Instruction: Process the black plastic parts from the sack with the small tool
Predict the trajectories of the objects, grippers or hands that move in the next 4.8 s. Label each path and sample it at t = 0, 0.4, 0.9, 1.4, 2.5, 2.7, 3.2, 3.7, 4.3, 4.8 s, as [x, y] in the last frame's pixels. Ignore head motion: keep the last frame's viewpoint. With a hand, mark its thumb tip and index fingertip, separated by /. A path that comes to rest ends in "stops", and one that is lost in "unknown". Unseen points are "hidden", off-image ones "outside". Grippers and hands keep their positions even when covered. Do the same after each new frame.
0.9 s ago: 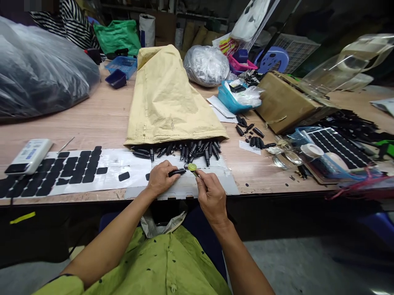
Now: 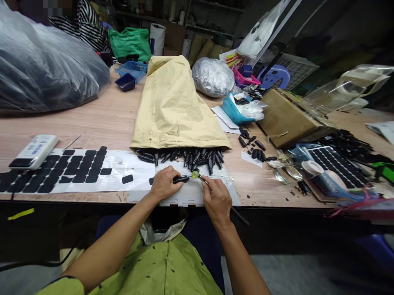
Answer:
black plastic part: hidden hidden hidden hidden [180, 176] [181, 177] [181, 179] [186, 223] hidden hidden
left hand: [181, 182]/[181, 178] [183, 191]/[184, 187] [173, 226]/[173, 221] [161, 159]/[156, 163] [181, 179]/[180, 177] [181, 179]/[180, 177] [181, 182]/[181, 178] [183, 228]/[185, 223] [170, 205]/[168, 206] [143, 168]/[139, 168]

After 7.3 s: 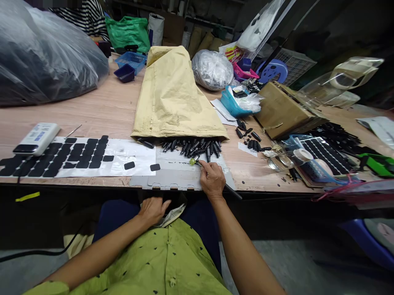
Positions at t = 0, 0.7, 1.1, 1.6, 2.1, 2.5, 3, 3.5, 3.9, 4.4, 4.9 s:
small hand tool with yellow-green head and black handle: [199, 164] [199, 164] [200, 163] [199, 164] [200, 163] [200, 163] [195, 165] [190, 167] [202, 166] stops
black plastic part: [147, 144] [147, 144] [147, 144] [148, 144] [156, 150] [179, 164] [180, 163] [177, 164] [180, 164] hidden hidden
right hand: [206, 168]/[200, 161] [205, 168]/[200, 161] [204, 167]/[201, 162] [205, 167]/[201, 162] [205, 167]/[202, 161] [205, 167]/[201, 161] [200, 168]/[194, 161] [195, 170]/[190, 164] [208, 169]/[204, 164] stops

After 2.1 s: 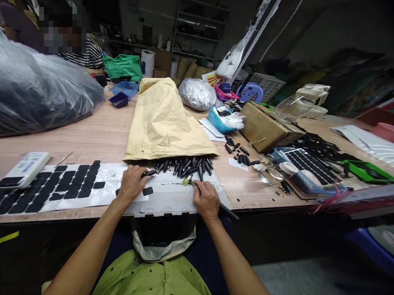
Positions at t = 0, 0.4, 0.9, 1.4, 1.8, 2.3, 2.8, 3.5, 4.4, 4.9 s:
small hand tool with yellow-green head and black handle: [193, 184] [193, 183] [187, 186] [183, 189] [196, 187] stops
black plastic part: [148, 173] [173, 186] [173, 185] [170, 186] [174, 186] hidden hidden hidden hidden hidden
black plastic part: hidden hidden hidden hidden hidden hidden hidden [173, 183] [174, 183] [179, 196]
left hand: [150, 176]/[150, 174] [174, 187]/[174, 184] [173, 187]/[174, 183] [174, 187]/[174, 184] [173, 188]/[173, 185] [173, 230]/[177, 220] [166, 169]/[163, 169] [170, 187]/[169, 185] [171, 187]/[169, 185] [174, 201]/[171, 201]
right hand: [198, 187]/[194, 181] [198, 187]/[194, 181] [192, 190]/[187, 182] [188, 192]/[182, 185] [201, 190]/[197, 184] [200, 190]/[198, 183] [201, 190]/[198, 183] [197, 193]/[193, 183] [200, 191]/[195, 183] [200, 189]/[198, 183]

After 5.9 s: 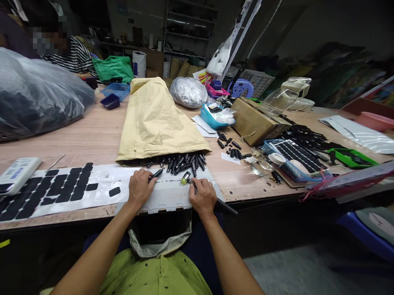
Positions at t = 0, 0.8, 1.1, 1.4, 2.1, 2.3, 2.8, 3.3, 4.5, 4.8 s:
small hand tool with yellow-green head and black handle: [191, 182] [181, 183] [177, 182] [180, 184] [190, 179] [190, 179] [191, 179] [191, 180] [181, 183] [189, 181]
black plastic part: [156, 174] [166, 184] [165, 184] [166, 185] [169, 219] [163, 213] hidden hidden hidden hidden
left hand: [155, 178]/[153, 177] [166, 187]/[166, 183] [166, 187]/[165, 184] [166, 187]/[165, 184] [166, 224]/[167, 218] [169, 218]/[169, 207] [153, 166]/[151, 166] [165, 188]/[164, 183] stops
right hand: [194, 184]/[192, 179] [183, 187]/[179, 178] [179, 187]/[175, 179] [182, 186]/[178, 179] [194, 181]/[191, 176] [194, 181]/[191, 176] [194, 181]/[191, 176] [194, 181]/[191, 176] [182, 185]/[178, 179] [192, 182]/[189, 177]

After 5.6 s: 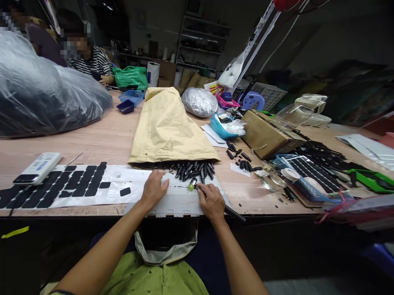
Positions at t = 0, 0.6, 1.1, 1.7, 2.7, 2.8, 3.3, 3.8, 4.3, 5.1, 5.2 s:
small hand tool with yellow-green head and black handle: [198, 188] [197, 187] [198, 188] [189, 188] [198, 189] stops
black plastic part: hidden [159, 170] [176, 187] [174, 187] [180, 226] [174, 236] hidden hidden hidden hidden hidden
left hand: [168, 180]/[167, 176] [161, 172]/[160, 171] [173, 189]/[175, 186] [174, 190]/[176, 187] [175, 229]/[176, 226] [173, 242]/[174, 234] [180, 165]/[172, 164] [174, 189]/[173, 187] [176, 193]/[176, 190] stops
right hand: [200, 190]/[198, 185] [201, 189]/[198, 184] [201, 189]/[197, 182] [191, 192]/[186, 184] [202, 191]/[199, 187] [202, 191]/[200, 187] [202, 191]/[200, 187] [202, 191]/[200, 187] [199, 191]/[194, 184] [199, 191]/[195, 185] [201, 190]/[197, 185]

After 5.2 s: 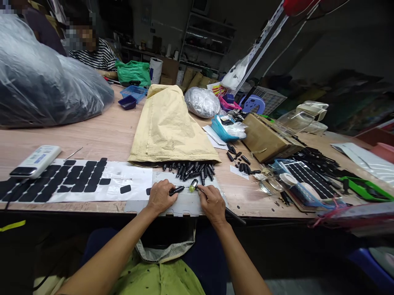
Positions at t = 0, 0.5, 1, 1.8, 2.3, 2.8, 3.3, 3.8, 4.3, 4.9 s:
small hand tool with yellow-green head and black handle: [198, 188] [198, 188] [198, 188] [191, 187] [183, 189] [200, 187] [199, 187] [198, 187] [199, 187] [191, 190]
black plastic part: hidden hidden [164, 166] [176, 186] [172, 187] [178, 188] [171, 212] hidden hidden hidden
left hand: [175, 192]/[175, 191] [176, 220]/[177, 213] [165, 169]/[162, 172] [174, 189]/[173, 187] [174, 189]/[173, 187] [175, 193]/[174, 191] [177, 218]/[177, 209] [175, 164]/[172, 163] [177, 193]/[176, 187] [176, 191]/[176, 189]
right hand: [202, 190]/[198, 185] [201, 189]/[198, 184] [201, 189]/[199, 184] [193, 190]/[189, 182] [187, 192]/[182, 185] [202, 189]/[199, 184] [201, 189]/[198, 184] [202, 189]/[199, 184] [202, 189]/[199, 184] [194, 191]/[189, 185]

